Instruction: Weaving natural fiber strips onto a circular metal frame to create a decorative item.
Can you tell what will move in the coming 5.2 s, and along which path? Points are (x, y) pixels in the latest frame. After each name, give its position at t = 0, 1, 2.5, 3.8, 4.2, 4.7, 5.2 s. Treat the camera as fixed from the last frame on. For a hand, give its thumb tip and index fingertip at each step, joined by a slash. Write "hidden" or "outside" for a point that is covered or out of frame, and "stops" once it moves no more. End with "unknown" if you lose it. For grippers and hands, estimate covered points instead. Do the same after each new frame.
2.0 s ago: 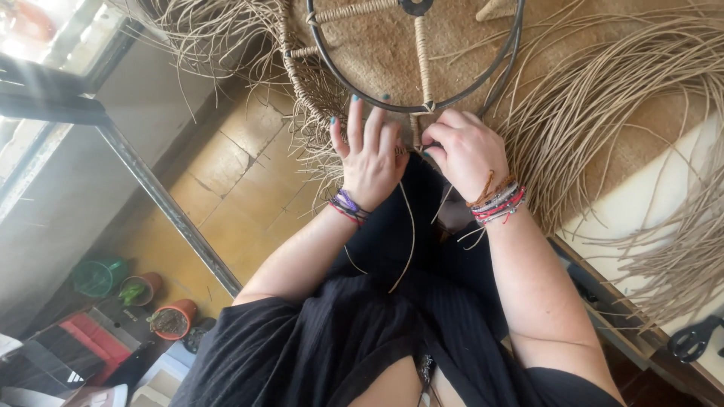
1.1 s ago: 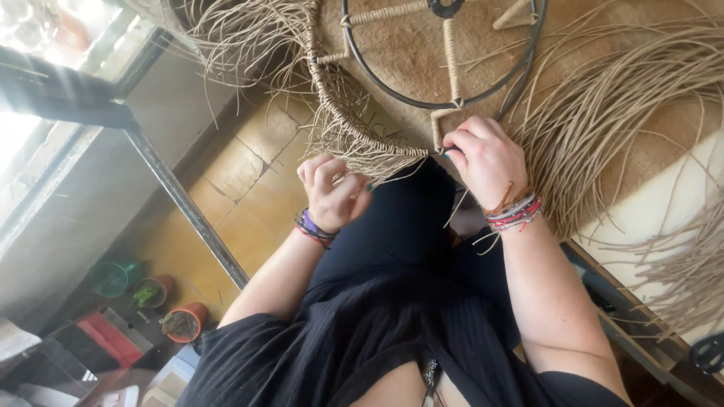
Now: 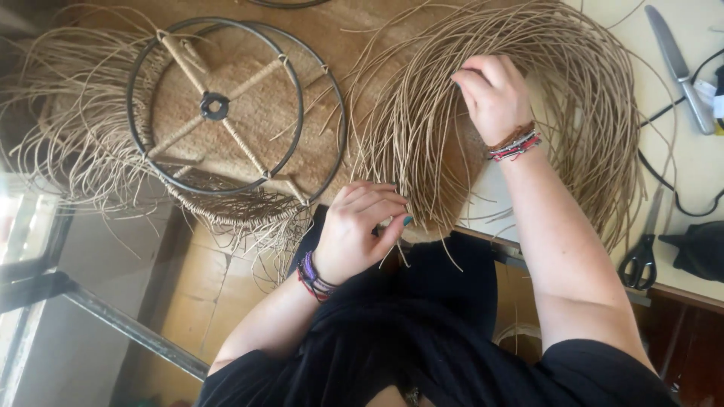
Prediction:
round metal frame with woven fiber: (232, 122) (232, 122) (232, 122) (242, 139) (232, 136) stops
tan fiber strand: hidden (468, 313) (354, 277) (345, 284) (317, 240) (307, 232) (309, 234)
left hand: (407, 215)/(405, 215) (395, 93)/(419, 99) (224, 205)/(191, 168) (331, 227)/(317, 211) (318, 273)/(316, 275) (297, 205)/(295, 204) (296, 300)/(280, 246)
right hand: (458, 73)/(458, 77) (535, 274)/(518, 284) (438, 322)/(422, 323) (298, 210)/(299, 209) (323, 240)/(302, 238) (310, 233)/(304, 227) (316, 239)/(308, 244)

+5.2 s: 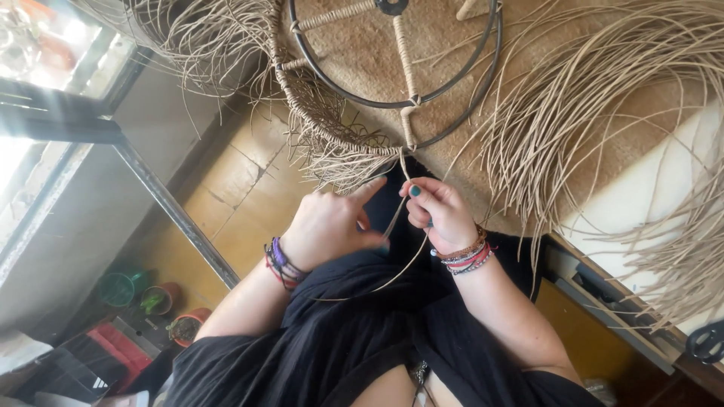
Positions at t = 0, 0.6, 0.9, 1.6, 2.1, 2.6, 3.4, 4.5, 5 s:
tan fiber strand: (406, 181) (411, 176) (409, 163) (406, 177) hidden hidden hidden hidden hidden
tan fiber strand: hidden hidden hidden hidden hidden hidden (495, 293) (459, 250) (436, 256)
left hand: (381, 241)/(380, 181) (351, 122)/(366, 163) (308, 79)/(334, 117) (385, 184)/(402, 209) (371, 212)/(376, 206) (538, 255)/(545, 259) (436, 144)/(471, 156) (407, 149)/(426, 171) (309, 175)/(343, 183)
right hand: (411, 189)/(401, 190) (419, 183)/(415, 184) (423, 185)/(420, 189) (401, 201)/(394, 214) (506, 222)/(492, 211) (631, 136)/(625, 131) (598, 325)/(584, 315) (490, 299)/(482, 299) (508, 287)/(498, 283)

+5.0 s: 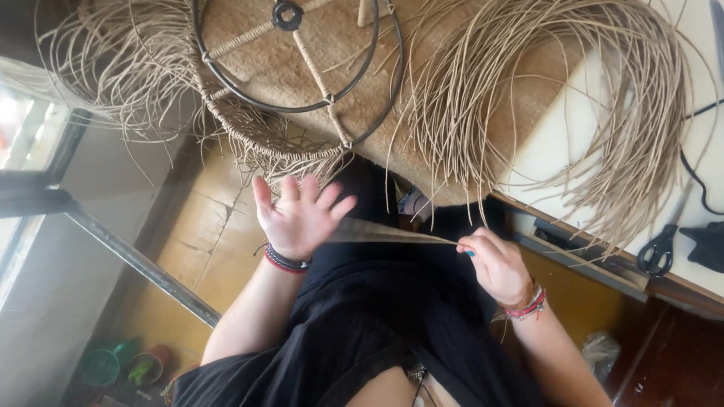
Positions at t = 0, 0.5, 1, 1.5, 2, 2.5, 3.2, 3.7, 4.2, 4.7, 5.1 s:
tan fiber strand: (396, 235) (361, 222) (368, 210) (352, 180) (352, 172) (356, 183) (351, 162) (355, 166) (318, 248) hidden hidden
left hand: (257, 184)/(283, 179) (371, 185)/(347, 149) (364, 176)/(352, 171) (347, 200)/(348, 200) (347, 143)/(341, 131) (347, 220)/(340, 169) (251, 99)/(268, 129) (227, 115)/(257, 148) (345, 193)/(346, 196) (296, 218)/(296, 215) (399, 221)/(406, 215)
right hand: (465, 246)/(457, 245) (348, 136)/(337, 132) (337, 150)/(337, 148) (371, 200)/(356, 183) (366, 173)/(356, 173) (361, 173)/(351, 172) (367, 175)/(371, 179) (369, 177)/(369, 178) (337, 244)/(333, 227) (505, 143)/(492, 136) (508, 56)/(499, 52)

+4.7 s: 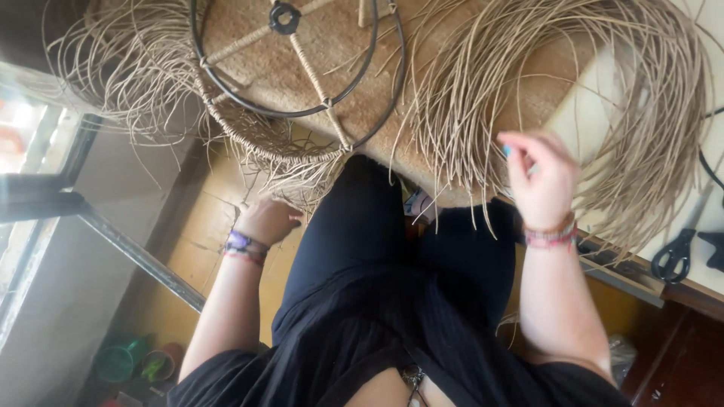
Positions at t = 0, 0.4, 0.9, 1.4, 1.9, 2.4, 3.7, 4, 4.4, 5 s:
round metal frame with woven fiber: (294, 57) (294, 57) (294, 57) (294, 57) (294, 57) (294, 57) (294, 57) (301, 72) stops
tan fiber strand: hidden hidden (507, 177) (476, 276) (432, 275) (422, 285) (345, 231) (350, 229) (374, 219) (364, 179)
left hand: (302, 219)/(302, 216) (401, 224)/(409, 218) (447, 150)/(493, 153) (338, 115)/(357, 125) (414, 178)/(446, 162) (357, 149)/(381, 158) (377, 183)/(359, 154) (378, 182)/(356, 163) (364, 188)/(363, 192) (360, 149)/(354, 152)
right hand: (512, 144)/(498, 137) (515, 55)/(506, 50) (548, 183)/(522, 199) (564, 247)/(543, 250) (468, 247)/(450, 251) (461, 241)/(445, 246) (352, 143)/(339, 140) (339, 150)/(334, 151) (363, 184)/(359, 157) (364, 174)/(364, 168)

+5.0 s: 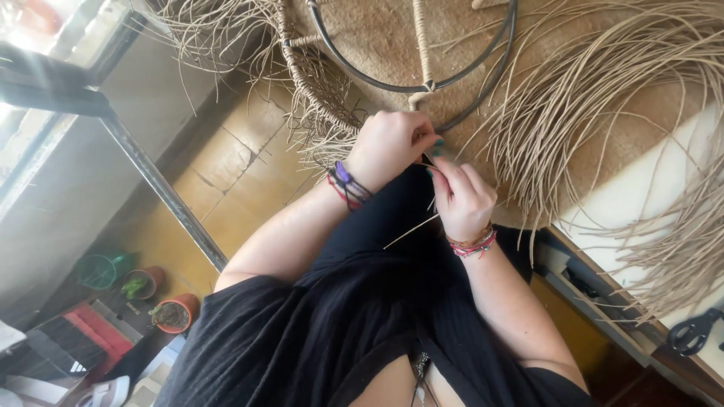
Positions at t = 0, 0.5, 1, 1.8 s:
tan fiber strand: (428, 170) (426, 171) (427, 177) (424, 155)
left hand: (434, 137)/(425, 138) (392, 185)/(388, 188) (406, 209)/(411, 155) (319, 64)/(334, 97)
right hand: (430, 164)/(433, 159) (438, 167)/(429, 170) (438, 163)/(426, 167) (430, 166)/(441, 178)

